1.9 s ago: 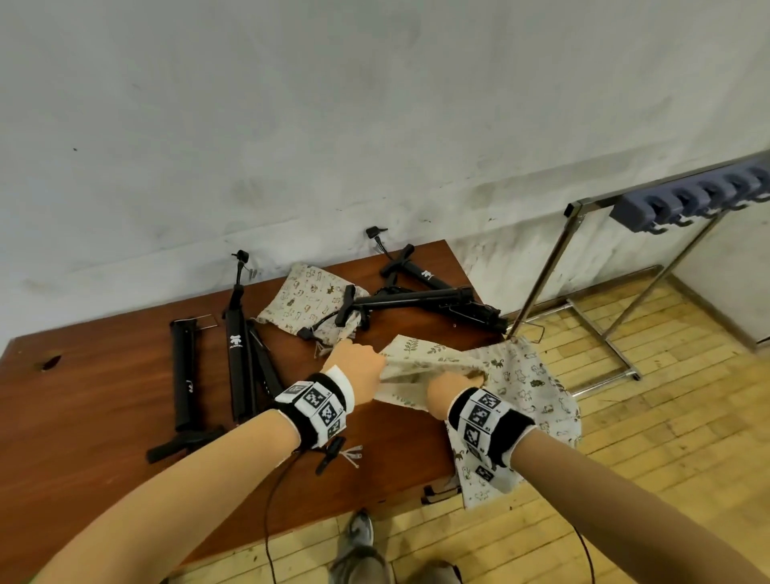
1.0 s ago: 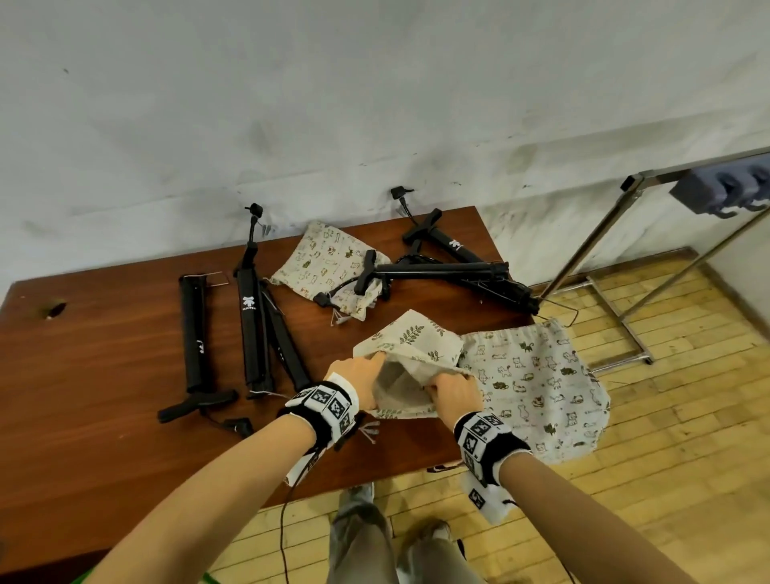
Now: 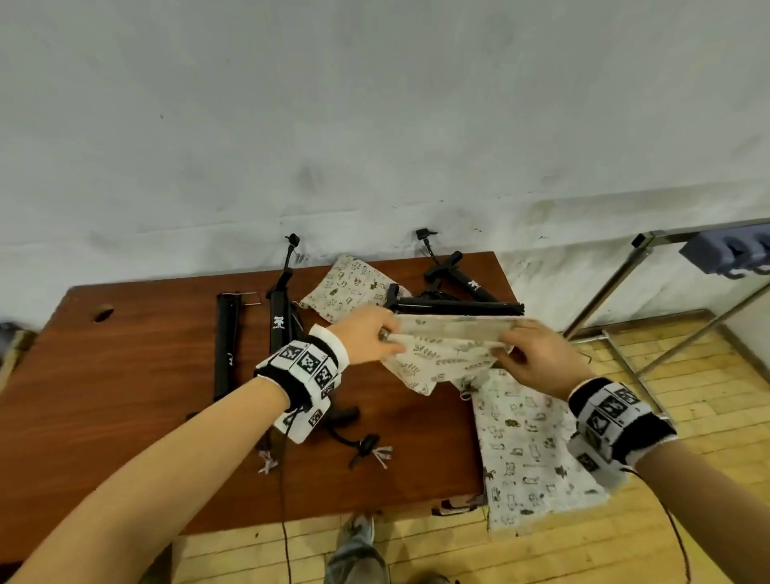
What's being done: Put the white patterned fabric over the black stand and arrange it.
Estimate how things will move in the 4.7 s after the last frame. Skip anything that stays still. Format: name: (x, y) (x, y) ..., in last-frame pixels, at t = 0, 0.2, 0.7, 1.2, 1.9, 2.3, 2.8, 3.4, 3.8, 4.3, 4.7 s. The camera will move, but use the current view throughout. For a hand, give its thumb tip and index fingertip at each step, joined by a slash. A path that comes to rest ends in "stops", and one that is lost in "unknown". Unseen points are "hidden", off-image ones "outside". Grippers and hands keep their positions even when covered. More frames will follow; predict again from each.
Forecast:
leaf-print drawstring bag: (445, 352) (466, 341) (577, 423) (534, 397) (545, 440) stops
animal-print drawstring bag: (351, 289) (351, 289) (351, 289) (351, 289) (351, 289) (351, 289) (355, 281) (347, 270) (300, 251) (373, 332) (440, 390)
left hand: (405, 350)/(391, 341) (417, 295)/(403, 290) (488, 452)/(475, 443) (475, 375)/(471, 370) (389, 319)/(378, 298) (398, 328)/(378, 303) (335, 301)/(311, 288) (325, 260)/(317, 271) (304, 213)/(298, 222) (372, 273)/(382, 268) (408, 353)/(435, 367)
right hand: (491, 351)/(502, 360) (522, 304)/(532, 303) (602, 353)/(602, 344) (569, 349)/(566, 340) (484, 338)/(500, 343) (492, 336)/(493, 345) (442, 348)/(435, 340) (471, 340)/(457, 335) (479, 343)/(473, 331) (490, 355)/(483, 339) (513, 340)/(513, 331)

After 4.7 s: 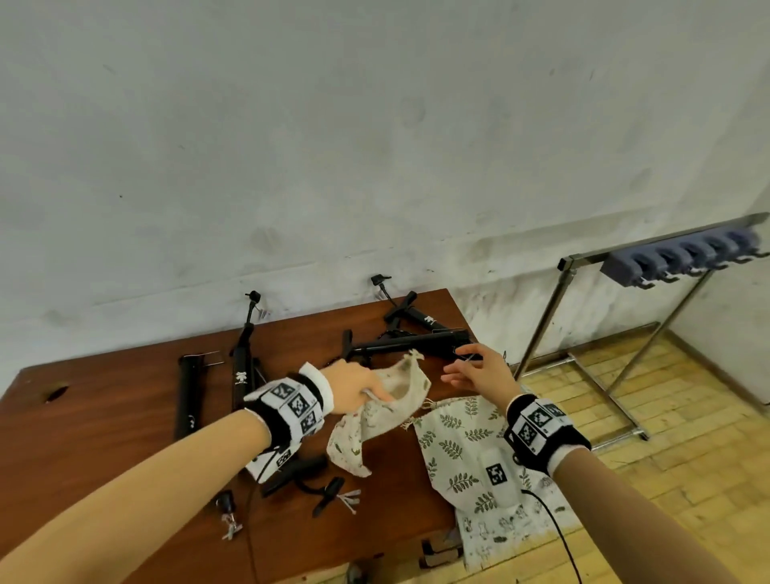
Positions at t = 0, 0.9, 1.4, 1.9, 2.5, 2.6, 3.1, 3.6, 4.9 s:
animal-print drawstring bag: (379, 412) (375, 442) (376, 438) (376, 439) (375, 376) (382, 366) (422, 393) (436, 406) (428, 425)
left hand: (359, 387)/(387, 398) (323, 481)/(347, 480) (334, 466)/(358, 472) (335, 480)/(361, 482) (340, 355)/(333, 347) (339, 341)/(330, 330) (346, 366)/(344, 362) (362, 371)/(354, 370) (356, 392)/(352, 391)
right hand: (456, 362)/(456, 354) (378, 447)/(387, 443) (393, 454)/(392, 454) (404, 459)/(387, 438) (409, 332)/(435, 351) (413, 315)/(436, 336) (452, 308)/(464, 332) (490, 360)/(494, 351) (446, 377)/(449, 368)

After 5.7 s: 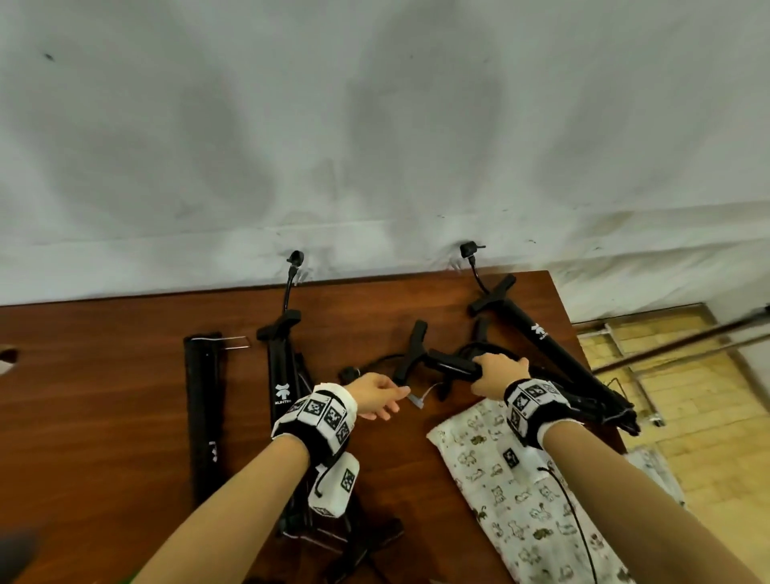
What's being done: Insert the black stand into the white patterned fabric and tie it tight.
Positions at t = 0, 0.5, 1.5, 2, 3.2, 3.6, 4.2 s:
animal-print drawstring bag: (517, 494) (517, 494) (517, 494) (517, 494) (517, 494) (521, 492) (545, 516)
black T-handle pump (stand): (475, 370) (550, 329) (681, 539) (717, 582) (660, 507) (625, 509) (614, 500)
left hand: (409, 384)/(403, 392) (456, 280)/(464, 273) (624, 537)/(762, 523) (646, 543)/outside (454, 427)/(464, 395) (445, 450)/(436, 422) (507, 424)/(533, 440)
right hand: (477, 384)/(472, 379) (531, 353)/(541, 338) (609, 502)/(608, 456) (726, 539)/(660, 479) (609, 430)/(607, 422) (565, 444)/(566, 429) (563, 441)/(543, 413)

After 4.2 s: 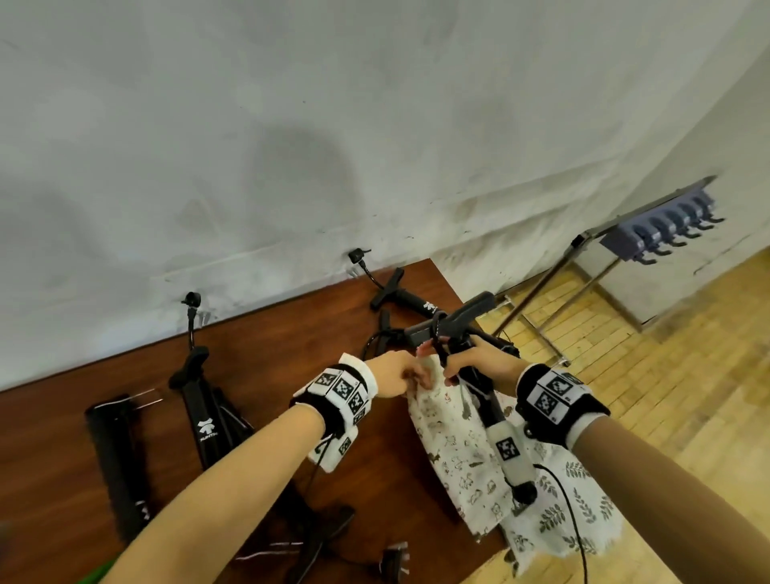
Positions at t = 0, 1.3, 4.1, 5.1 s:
animal-print drawstring bag: (457, 446) (440, 449) (446, 437) (449, 390)
black T-handle pump (stand): (485, 403) (559, 409) (445, 389) (388, 344)
left hand: (406, 381)/(430, 387) (387, 375)/(372, 360) (465, 393)/(448, 378) (385, 323)/(376, 312)
right hand: (441, 374)/(424, 359) (518, 378)/(482, 348) (444, 398)/(425, 391) (503, 351)/(521, 353)

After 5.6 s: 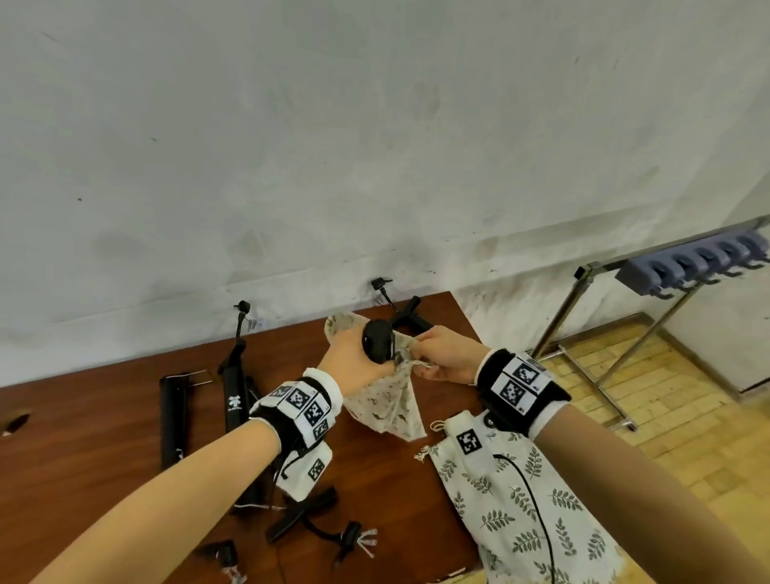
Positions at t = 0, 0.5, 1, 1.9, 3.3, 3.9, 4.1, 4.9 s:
animal-print drawstring bag: (385, 395) (393, 421) (390, 434) (381, 451) (379, 430) (384, 420) stops
black T-handle pump (stand): (379, 343) (387, 360) (393, 380) (390, 402) (389, 376) (390, 371) (392, 372) (372, 372)
left hand: (397, 366)/(385, 362) (403, 382)/(396, 368) (397, 411)/(392, 400) (369, 390)/(369, 395) (329, 371)/(323, 366) (352, 343)/(352, 341) (357, 348)/(353, 349) (365, 309)/(365, 305)
right hand: (407, 358)/(407, 356) (417, 337)/(404, 315) (403, 336)/(382, 324) (380, 363)/(380, 359) (377, 343)/(378, 342) (380, 341)/(382, 341) (381, 342)/(382, 342) (359, 347)/(369, 331)

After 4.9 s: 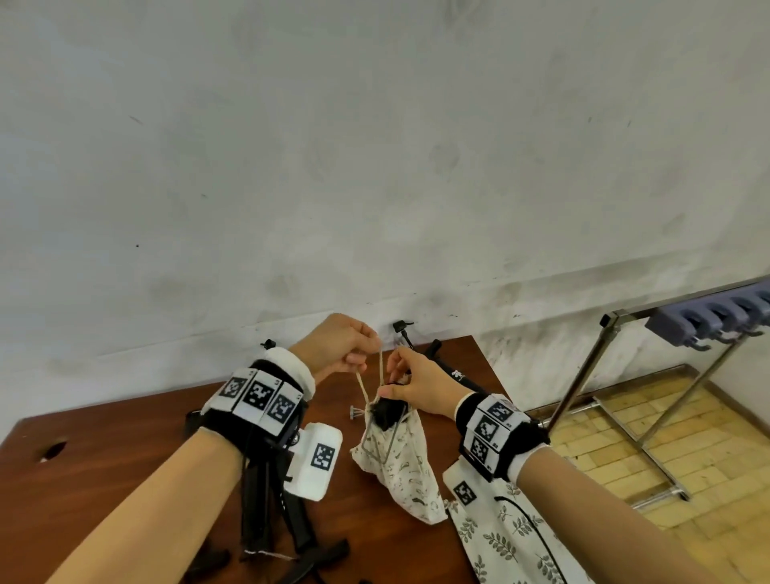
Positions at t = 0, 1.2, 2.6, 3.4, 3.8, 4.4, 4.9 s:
animal-print drawstring bag: (399, 464) (412, 445) (338, 432) (346, 431) stops
black T-handle pump (stand): (389, 415) (396, 392) (308, 370) (320, 389) stops
black T-handle pump (stand): (295, 512) (295, 512) (295, 512) (290, 489) (324, 466) (421, 392) (579, 398)
left hand: (382, 352)/(381, 347) (419, 363)/(418, 362) (280, 354)/(281, 354) (269, 432)/(255, 438) (272, 444)/(256, 435) (369, 391)/(377, 418) (457, 369)/(481, 411)
right hand: (375, 389)/(386, 373) (416, 348)/(387, 325) (340, 451)/(348, 450) (274, 510)/(297, 479) (307, 475)/(312, 464) (384, 405)/(389, 386) (505, 380)/(514, 368)

